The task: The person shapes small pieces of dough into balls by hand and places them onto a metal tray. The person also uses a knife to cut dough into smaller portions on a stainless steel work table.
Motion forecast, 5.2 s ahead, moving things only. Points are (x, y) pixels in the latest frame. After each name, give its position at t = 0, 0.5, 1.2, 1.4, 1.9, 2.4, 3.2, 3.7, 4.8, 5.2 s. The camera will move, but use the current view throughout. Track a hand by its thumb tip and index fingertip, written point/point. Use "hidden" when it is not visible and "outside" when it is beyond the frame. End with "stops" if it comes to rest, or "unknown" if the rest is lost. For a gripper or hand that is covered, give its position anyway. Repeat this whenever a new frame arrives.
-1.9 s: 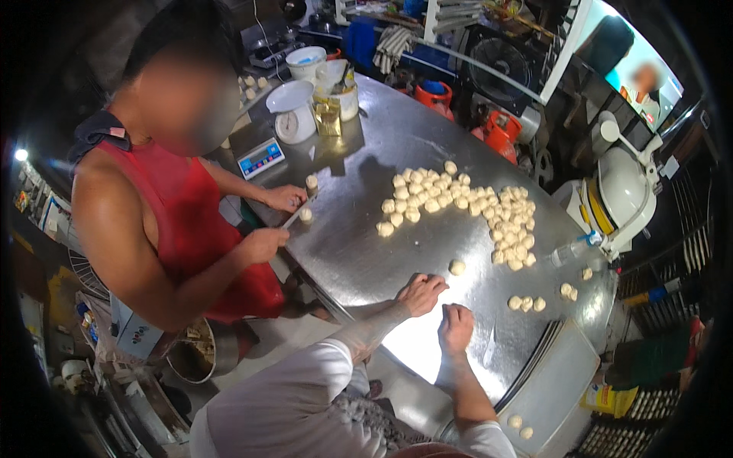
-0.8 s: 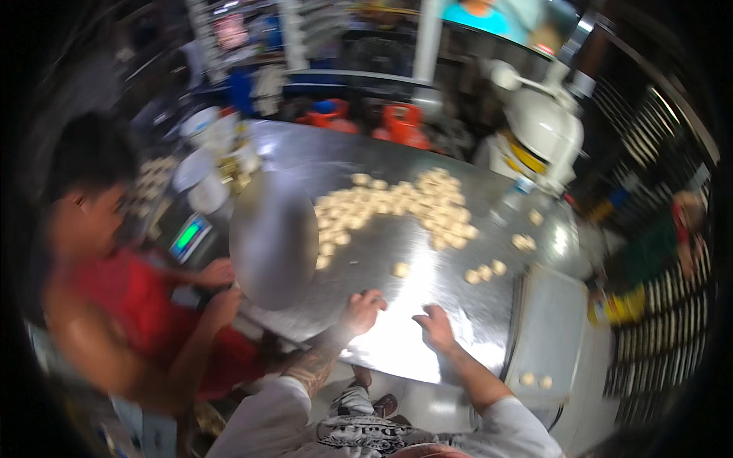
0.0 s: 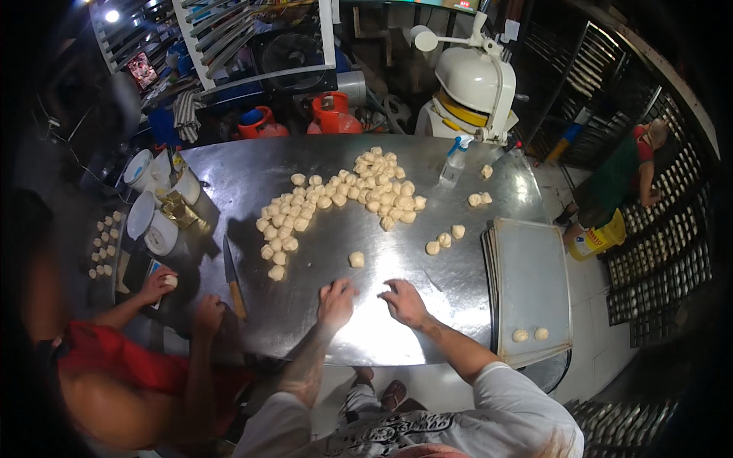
small paring knife: (436, 299) (436, 299) (436, 299) (436, 299) (436, 299) (434, 297) (432, 293) (407, 320) (343, 306) (336, 304)
left hand: (349, 298)/(355, 296) (352, 302)/(358, 300) (360, 295)/(362, 294) (352, 315)/(355, 312) (347, 300)/(351, 297) (357, 299)/(361, 297) (386, 313)/(381, 295) (393, 318)/(388, 304) (349, 319)/(335, 303) (354, 320)/(345, 309)
right hand: (391, 301)/(383, 297) (385, 304)/(378, 299) (391, 295)/(385, 289) (404, 317)/(396, 312) (396, 302)/(389, 298) (389, 301)/(384, 293) (430, 309)/(441, 303) (414, 333)/(407, 319) (363, 321)/(355, 308) (364, 322)/(355, 307)

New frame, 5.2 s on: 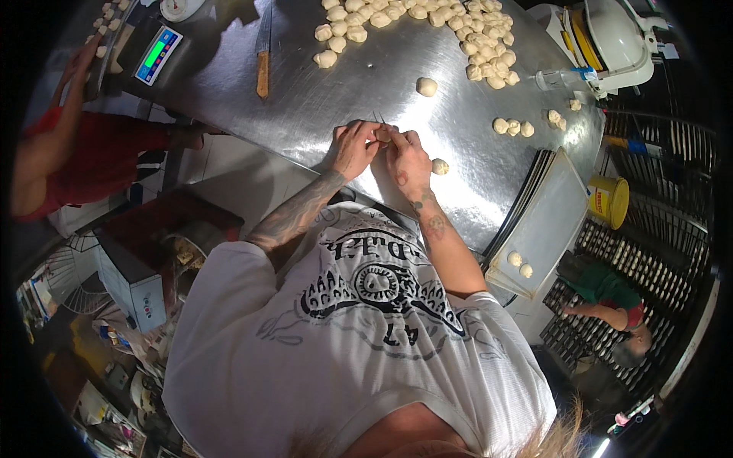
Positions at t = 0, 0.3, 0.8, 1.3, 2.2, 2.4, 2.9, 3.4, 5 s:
small paring knife: (380, 123) (387, 131) (466, 169) (468, 147) stops
dough ball: (440, 167) (440, 167) (440, 167) (505, 255) (535, 282) stops
dough ball: (380, 135) (381, 137) (382, 136) (483, 224) (523, 240) stops
left hand: (381, 145)/(378, 130) (382, 145)/(377, 129) (380, 147)/(380, 129) (477, 227)/(483, 211) (438, 134)/(445, 137) (394, 65)/(385, 49) (389, 68)/(388, 52) (393, 139)/(393, 132) (365, 134)/(371, 129)
right hand: (394, 154)/(393, 133) (394, 160)/(394, 137) (458, 183)/(468, 169) (495, 252)/(508, 245) (453, 161)/(460, 142) (426, 60)/(434, 43) (429, 65)/(437, 55) (403, 163)/(401, 150) (415, 176)/(412, 169)

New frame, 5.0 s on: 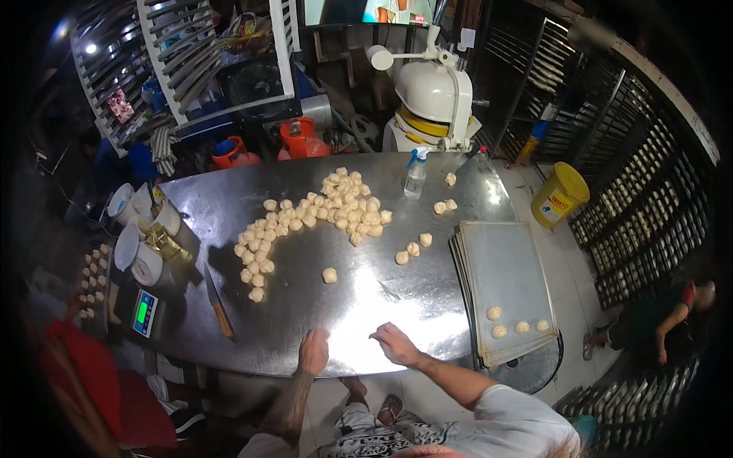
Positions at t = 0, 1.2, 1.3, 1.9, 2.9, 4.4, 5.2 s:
small paring knife: (389, 291) (389, 291) (389, 291) hidden (397, 298) (394, 342) (343, 336)
dough ball: hidden hidden hidden hidden (336, 331) (318, 329) (327, 328)
left hand: (324, 332)/(326, 326) (324, 334)/(329, 330) (324, 326)/(329, 323) (326, 328)/(331, 324) (344, 330)/(338, 315) (369, 345)/(349, 322) (333, 337)/(319, 323)
right hand: (377, 340)/(370, 337) (384, 332)/(374, 330) (381, 326)/(371, 325) (375, 330)/(367, 322) (408, 309)/(415, 306) (411, 353)/(402, 341) (356, 346)/(346, 333)

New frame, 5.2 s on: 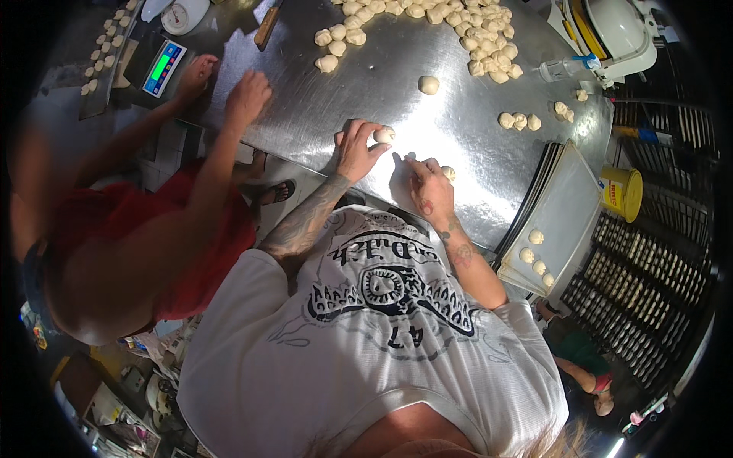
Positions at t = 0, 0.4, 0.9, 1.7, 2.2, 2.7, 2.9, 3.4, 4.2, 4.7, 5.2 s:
small paring knife: (408, 160) (431, 171) (453, 170) (485, 168) stops
dough ball: (448, 174) (448, 177) (448, 180) (565, 270) stops
dough ball: (384, 135) (386, 138) (401, 149) (528, 232) (551, 254) stops
dough ball: hidden hidden hidden hidden hidden (446, 66) (459, 155) hidden hidden hidden hidden
dough ball: hidden hidden hidden hidden hidden (399, 13) (432, 93) hidden hidden hidden hidden
left hand: (384, 148)/(378, 125) (389, 153)/(381, 130) (403, 157)/(399, 136) (537, 245)/(540, 231) (416, 84)/(412, 76) (420, 27)/(425, 19) (423, 92)/(420, 79) (389, 134)/(391, 128) (392, 121)/(390, 117) (395, 128)/(391, 121) (396, 129)/(392, 121)
right hand: (409, 174)/(406, 154) (444, 187)/(441, 168) (430, 181)/(435, 166) (549, 266)/(557, 260) (455, 75)/(466, 61) (445, 71)/(453, 68) (449, 155)/(461, 147) (434, 176)/(427, 166) (433, 153)/(430, 143) (427, 167)/(430, 158) (427, 167)/(429, 157)

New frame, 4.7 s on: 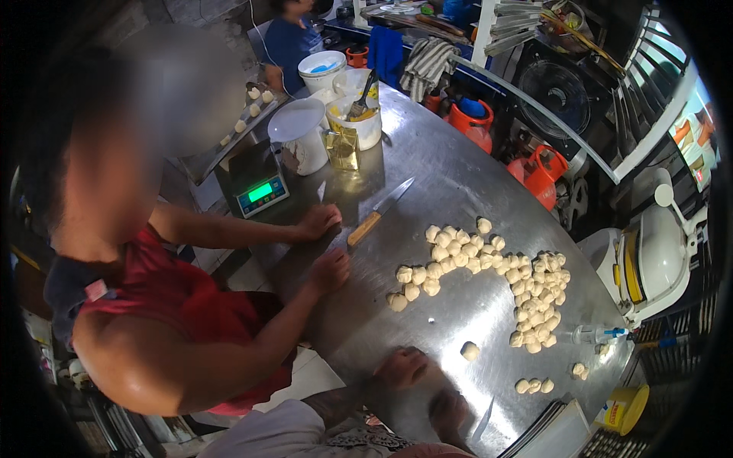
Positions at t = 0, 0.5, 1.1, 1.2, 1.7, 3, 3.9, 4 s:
left hand: (425, 368)/(425, 362) (425, 369)/(425, 362) (425, 369)/(426, 361) (425, 370)/(425, 361) (425, 355)/(422, 347) (418, 358)/(424, 355) (411, 364)/(417, 362) (417, 358)/(423, 356)
right hand: (437, 400)/(443, 394) (437, 401)/(443, 395) (437, 402)/(442, 394) (437, 401)/(441, 393) (447, 389)/(450, 381) (441, 401)/(439, 394) (454, 405)/(453, 399) (454, 401)/(452, 395)

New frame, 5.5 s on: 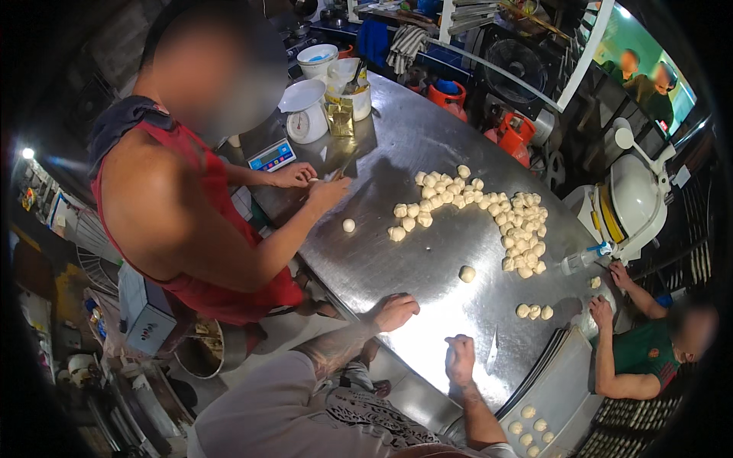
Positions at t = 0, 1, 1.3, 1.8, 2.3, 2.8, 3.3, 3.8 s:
left hand: (415, 310)/(419, 307) (424, 301)/(427, 298) (413, 303)/(419, 301) (412, 304)/(419, 302) (427, 302)/(432, 298) (424, 313)/(428, 312) (426, 303)/(429, 302) (423, 306)/(428, 295)
right hand: (453, 343)/(449, 336) (458, 326)/(459, 315) (460, 335)/(460, 325) (460, 340)/(458, 333) (459, 318)/(460, 308) (454, 336)/(455, 325) (459, 333)/(460, 322) (496, 352)/(504, 353)

